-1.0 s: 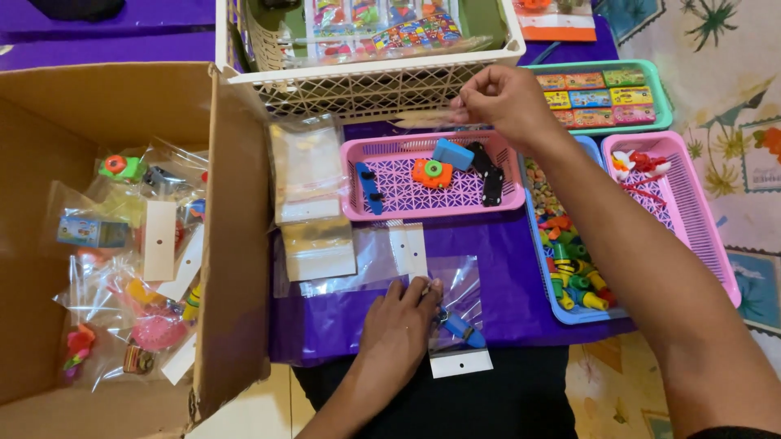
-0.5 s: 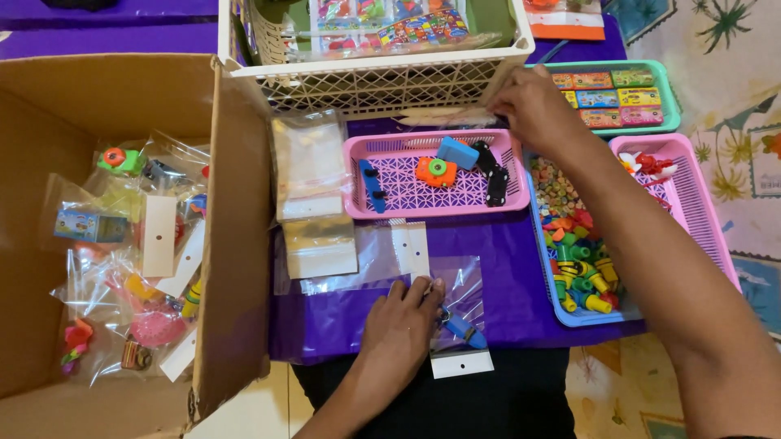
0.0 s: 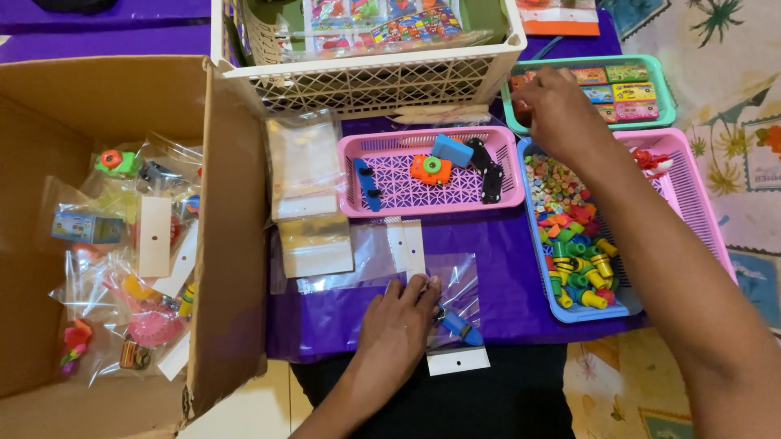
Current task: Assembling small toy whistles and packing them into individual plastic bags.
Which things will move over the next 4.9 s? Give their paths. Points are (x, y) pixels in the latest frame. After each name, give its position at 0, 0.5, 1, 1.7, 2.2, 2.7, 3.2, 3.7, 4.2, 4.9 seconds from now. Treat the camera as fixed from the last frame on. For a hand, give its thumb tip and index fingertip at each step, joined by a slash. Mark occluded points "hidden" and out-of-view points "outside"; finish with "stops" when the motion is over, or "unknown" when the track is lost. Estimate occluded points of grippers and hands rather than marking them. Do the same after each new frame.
left hand: (428, 316)/(435, 279) (430, 315)/(436, 279) (437, 288)/(434, 286) (428, 281)/(419, 237) (435, 277)/(426, 250) (441, 277)/(427, 245) (432, 265)/(431, 258) (436, 262)/(434, 258) (430, 259)/(428, 254) (424, 259)/(427, 262)
right hand: (539, 113)/(522, 117) (529, 104)/(517, 70) (467, 261)/(464, 216) (461, 272)/(461, 234) (465, 267)/(456, 239) (468, 271)/(461, 254) (471, 263)/(469, 252) (464, 263)/(458, 249) (466, 255)/(463, 250) (471, 263)/(467, 266)

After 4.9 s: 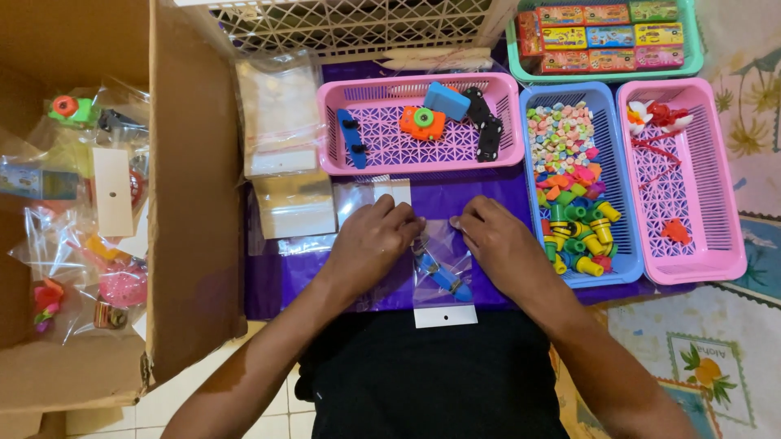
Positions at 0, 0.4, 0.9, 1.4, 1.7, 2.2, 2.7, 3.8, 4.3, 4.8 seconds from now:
clear bag with white header and blue toy skateboard: (443, 273) (442, 274) (442, 275) (443, 274) (443, 274) (443, 275) (444, 277) (444, 284) (439, 286) (412, 279)
left hand: (414, 225)/(417, 228) (418, 228)/(419, 228) (419, 225)/(419, 225) (415, 234)/(415, 226) (412, 247)/(415, 233) (412, 259)/(425, 223) (410, 261)/(432, 223) (409, 264)/(436, 225) (440, 252)/(429, 212) (394, 234)/(393, 240)
right hand: (464, 230)/(459, 232) (461, 235)/(460, 237) (460, 234)/(453, 233) (459, 236)/(456, 239) (459, 239)/(457, 238) (477, 263)/(457, 223) (471, 252)/(435, 210) (455, 235)/(464, 230) (452, 233)/(444, 234) (421, 265)/(415, 261)

